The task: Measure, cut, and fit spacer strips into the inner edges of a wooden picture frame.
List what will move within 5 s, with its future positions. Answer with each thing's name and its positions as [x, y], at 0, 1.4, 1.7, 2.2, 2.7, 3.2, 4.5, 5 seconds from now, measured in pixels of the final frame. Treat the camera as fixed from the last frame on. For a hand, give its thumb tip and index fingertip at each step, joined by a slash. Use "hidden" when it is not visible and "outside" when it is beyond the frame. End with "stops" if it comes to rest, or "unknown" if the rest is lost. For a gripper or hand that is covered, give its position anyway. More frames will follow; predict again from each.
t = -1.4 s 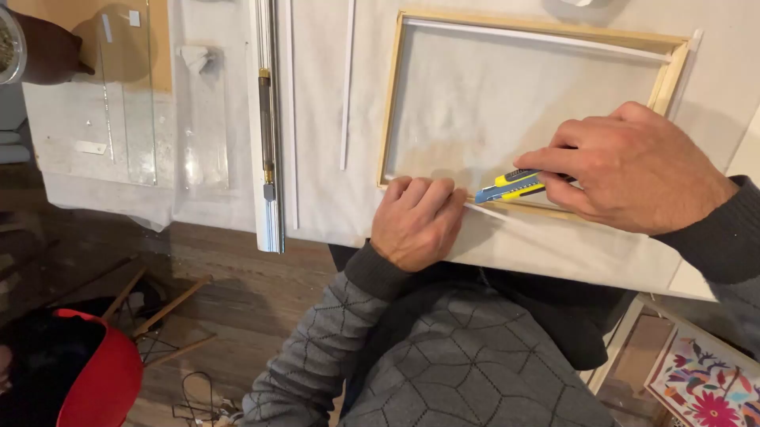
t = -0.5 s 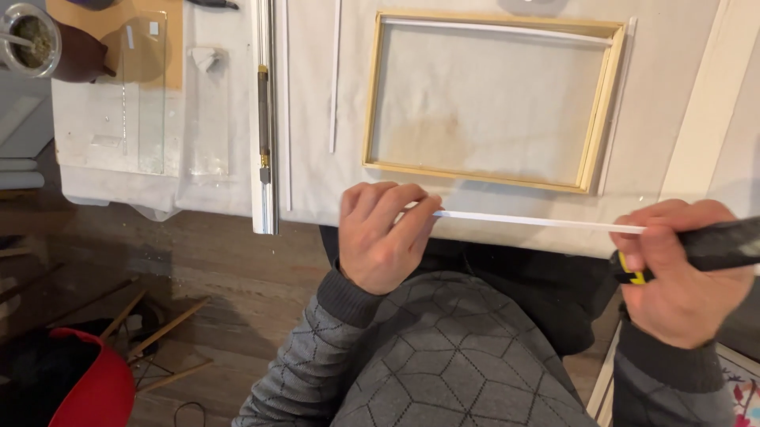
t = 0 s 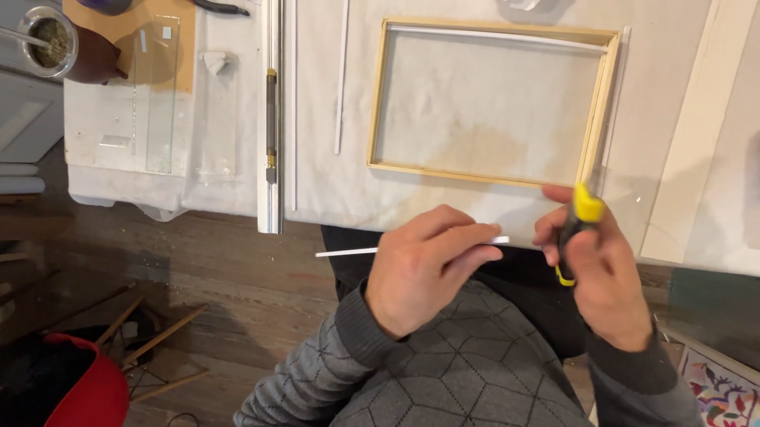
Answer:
white spacer strip: [410, 247] [413, 254] [401, 235] [398, 230] stops
left hand: [496, 255]/[497, 231] [478, 268]/[483, 247] [482, 273]/[487, 254] [487, 275]/[489, 257] [487, 276]/[490, 257] [487, 272]/[491, 259] [490, 277]/[492, 262] [494, 278]/[494, 261]
right hand: [556, 234]/[549, 203] [511, 265]/[513, 252] [498, 269]/[504, 251] [495, 264]/[499, 247] [494, 264]/[502, 248] [498, 261]/[506, 249] [490, 262]/[504, 251] [490, 261]/[504, 251]

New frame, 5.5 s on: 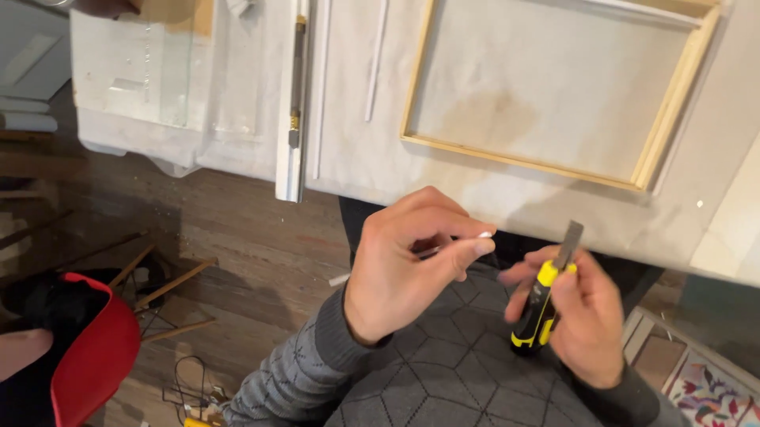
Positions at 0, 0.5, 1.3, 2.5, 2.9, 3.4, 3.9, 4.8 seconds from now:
yellow and black utility knife: [543, 297] [527, 239] [520, 231] [470, 226] [462, 227] [462, 229] [458, 227] [449, 232]
white spacer strip: [430, 250] [433, 216] [432, 213] [388, 227] [389, 223] [392, 221] [394, 219] [390, 228]
left hand: [483, 246]/[488, 228] [460, 215]/[465, 217] [459, 212]/[467, 217] [407, 215]/[415, 216] [400, 222]/[409, 220] [399, 227]/[400, 229] [402, 227]/[403, 221] [392, 236]/[395, 227]
right hand: [570, 267]/[541, 258] [535, 256]/[537, 203] [541, 259]/[519, 199] [492, 253]/[457, 200] [487, 248]/[450, 201] [486, 251]/[448, 203] [486, 248]/[447, 199] [474, 251]/[434, 206]

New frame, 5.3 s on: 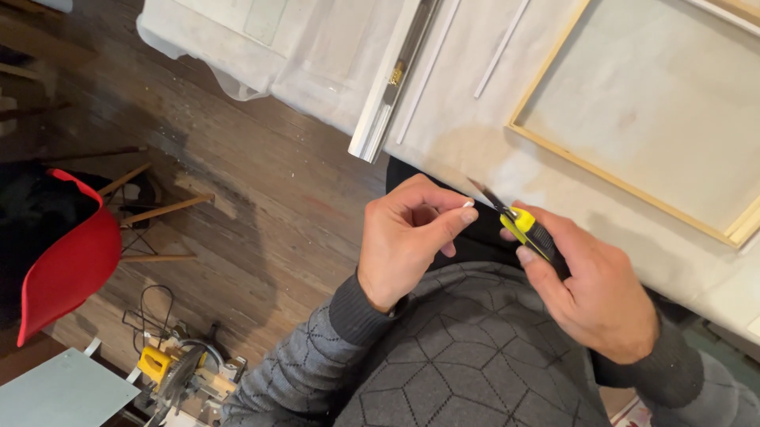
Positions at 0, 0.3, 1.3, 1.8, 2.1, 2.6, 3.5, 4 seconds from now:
yellow and black utility knife: [528, 232] [517, 234] [523, 237] [522, 240] [518, 241] [497, 236] [523, 218] [597, 188]
white spacer strip: [463, 206] [456, 202] [460, 207] [459, 211] [458, 209] [342, 160] [358, 180] [413, 168]
left hand: [468, 215]/[466, 208] [458, 209]/[458, 203] [461, 215]/[460, 208] [458, 217]/[459, 209] [457, 216]/[457, 208] [204, 76]/[212, 69] [223, 119]/[228, 110] [276, 144]/[259, 136]
right hand: [524, 257]/[520, 207] [510, 252]/[506, 208] [530, 254]/[521, 208] [529, 256]/[520, 210] [525, 257]/[516, 211] [473, 256]/[466, 240] [480, 241]/[484, 232] [534, 198]/[540, 192]

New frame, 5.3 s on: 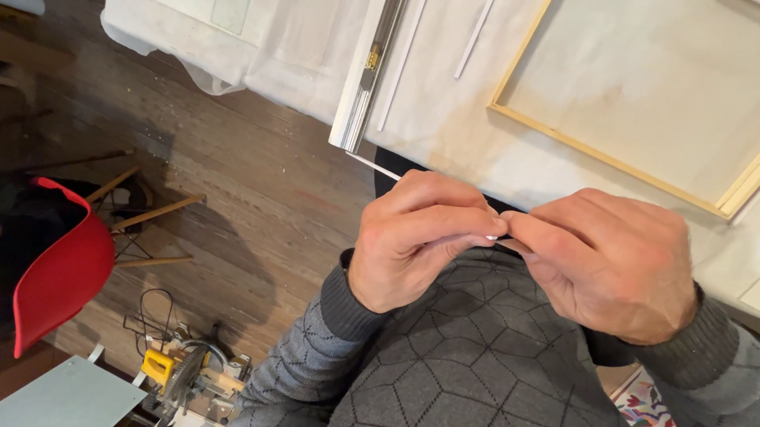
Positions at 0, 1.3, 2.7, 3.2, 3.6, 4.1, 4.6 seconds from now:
yellow and black utility knife: hidden hidden [551, 218] [512, 207] [515, 208] stops
white spacer strip: [401, 180] [406, 181] [444, 187] [456, 180] [459, 181] [462, 182] [465, 187]
left hand: [490, 242]/[495, 222] [500, 247]/[506, 230] [458, 190]/[467, 180] [452, 191]/[465, 181] [455, 190]/[469, 182] [456, 194]/[469, 187] [458, 200]/[469, 197]
right hand: [524, 245]/[512, 220] [528, 249]/[517, 224] [547, 230]/[548, 172] [530, 227]/[507, 167] [533, 227]/[511, 170] [531, 232]/[512, 173] [534, 234]/[514, 177]

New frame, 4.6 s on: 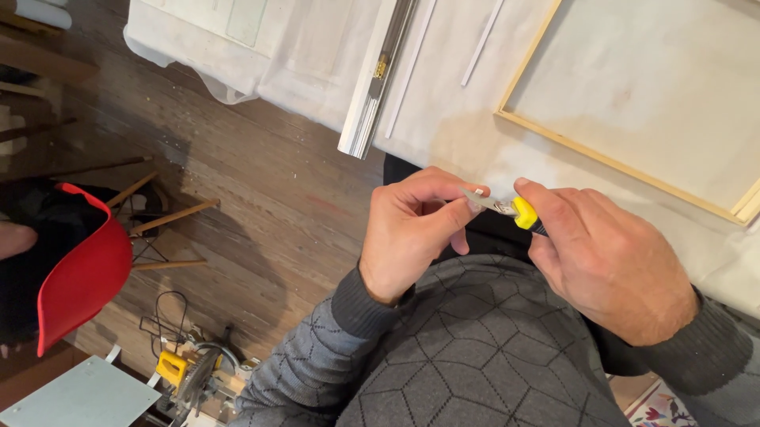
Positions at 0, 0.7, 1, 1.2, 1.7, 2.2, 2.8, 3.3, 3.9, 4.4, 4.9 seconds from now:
yellow and black utility knife: [530, 217] [531, 217] [531, 217] [529, 219] [519, 220] [525, 247] outside outside stops
white spacer strip: [474, 192] [476, 194] [475, 193] [474, 196] [466, 200] [347, 198] [454, 154] [568, 173] [586, 189] [586, 182] [618, 195]
left hand: [467, 205]/[478, 202] [471, 206]/[474, 200] [468, 206]/[472, 196] [468, 208]/[473, 201] [462, 214]/[464, 204] [357, 173]/[355, 164] [297, 60]/[301, 53] [463, 84]/[459, 80] [494, 143]/[503, 108] [497, 143]/[505, 126] [569, 174]/[571, 155]
right hand: [544, 239]/[524, 183] [548, 234]/[524, 182] [549, 232]/[526, 179] [544, 235]/[521, 183] [532, 239]/[510, 184] [543, 268]/[519, 218] outside [668, 270]/[703, 244] [732, 231]/[735, 228] [711, 229]/[710, 220] [696, 237]/[709, 228]

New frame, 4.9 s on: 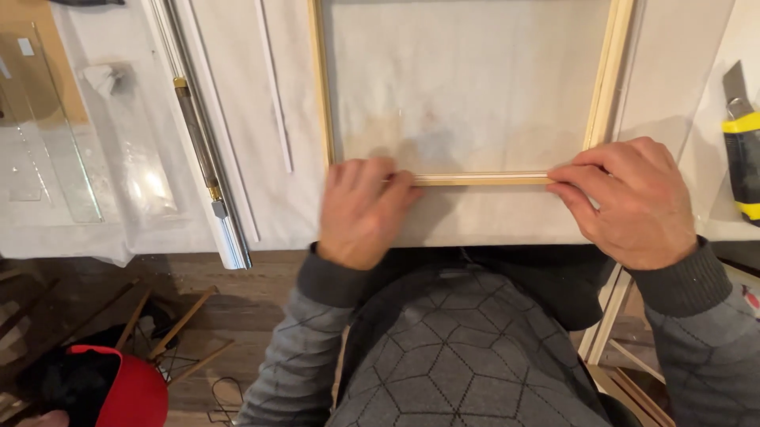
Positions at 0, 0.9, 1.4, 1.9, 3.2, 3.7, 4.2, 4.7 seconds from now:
white spacer strip: [481, 176] [457, 181] [466, 163] [466, 163] [452, 178] stops
left hand: [416, 193]/[405, 180] [347, 198]/[327, 180] [307, 172]/[305, 164] [303, 184]/[295, 171] [331, 192]/[327, 178] [337, 191]/[311, 168] [329, 189]/[301, 171] [325, 189]/[297, 174]
right hand: [557, 188]/[560, 178] [574, 199]/[595, 180] unknown

